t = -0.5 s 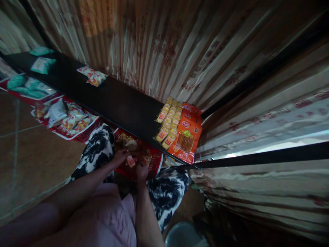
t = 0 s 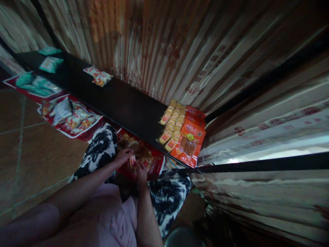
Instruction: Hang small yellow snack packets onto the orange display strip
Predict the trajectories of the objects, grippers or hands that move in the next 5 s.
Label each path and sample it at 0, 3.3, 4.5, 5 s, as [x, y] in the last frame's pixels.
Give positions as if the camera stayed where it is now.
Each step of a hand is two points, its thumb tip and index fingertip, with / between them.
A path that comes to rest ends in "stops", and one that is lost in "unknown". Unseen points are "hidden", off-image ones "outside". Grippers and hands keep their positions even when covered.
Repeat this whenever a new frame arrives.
small yellow snack packet with red label: [132, 161] [131, 158] [133, 155] [138, 154]

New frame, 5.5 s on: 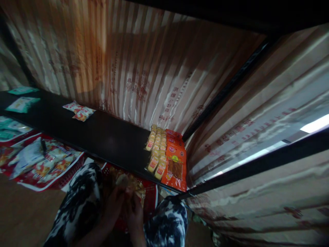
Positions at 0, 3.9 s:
small yellow snack packet with red label: [129, 191] [149, 149]
left hand: [124, 195]/[126, 192] [143, 154]/[148, 151]

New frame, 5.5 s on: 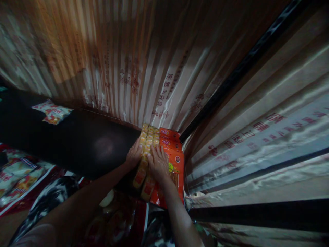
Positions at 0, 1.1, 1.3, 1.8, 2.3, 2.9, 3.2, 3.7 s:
left hand: [139, 145]/[141, 139] [140, 125]/[146, 126] [132, 128]/[140, 129] [117, 194]/[122, 187] [124, 209]/[131, 204] [138, 190]/[140, 186] [139, 190]/[140, 189] [136, 194]/[136, 196]
right hand: [150, 155]/[152, 146] [155, 144]/[157, 137] [159, 144]/[159, 137] [159, 183]/[158, 169] [145, 206]/[145, 193] [149, 194]/[146, 186] [150, 194]/[146, 186] [147, 201]/[143, 193]

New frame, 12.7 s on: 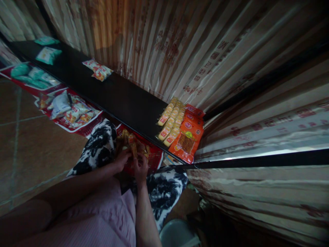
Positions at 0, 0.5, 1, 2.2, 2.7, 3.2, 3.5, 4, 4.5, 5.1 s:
small yellow snack packet with red label: [134, 149] [136, 149] [136, 151] [139, 150] [147, 140] [154, 128] [157, 125] [161, 123] stops
left hand: [134, 155]/[136, 151] [134, 155]/[136, 151] [135, 154]/[135, 152] [137, 153]/[138, 150] [142, 143]/[144, 139] [152, 131]/[153, 128] [155, 128]/[156, 126] [155, 126]/[159, 125] stops
right hand: [136, 158]/[137, 155] [139, 158]/[140, 154] [140, 158]/[138, 156] [143, 156]/[142, 154] [148, 148]/[149, 143] [152, 138]/[156, 131] [153, 133]/[156, 129] [153, 129]/[156, 125] stops

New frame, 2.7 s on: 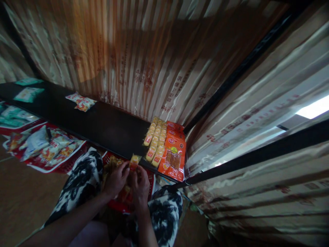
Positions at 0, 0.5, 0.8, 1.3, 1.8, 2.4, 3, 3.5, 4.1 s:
small yellow snack packet with red label: [134, 163] [139, 149] [142, 146] [146, 143] [147, 143] [147, 142] [148, 139] [149, 138] [146, 145]
left hand: [129, 169]/[130, 163] [137, 154]/[138, 150] [140, 150]/[142, 147] [140, 147]/[145, 146] [142, 147]/[145, 146] [142, 147]/[145, 147] [145, 140]/[147, 136] [148, 143]/[150, 138] [138, 150]/[140, 145]
right hand: [136, 173]/[136, 167] [138, 161]/[141, 152] [139, 156]/[141, 150] [138, 151]/[141, 146] [139, 151]/[142, 146] [139, 151]/[142, 145] [155, 149]/[159, 142] [154, 148]/[158, 142] [154, 156]/[156, 148]

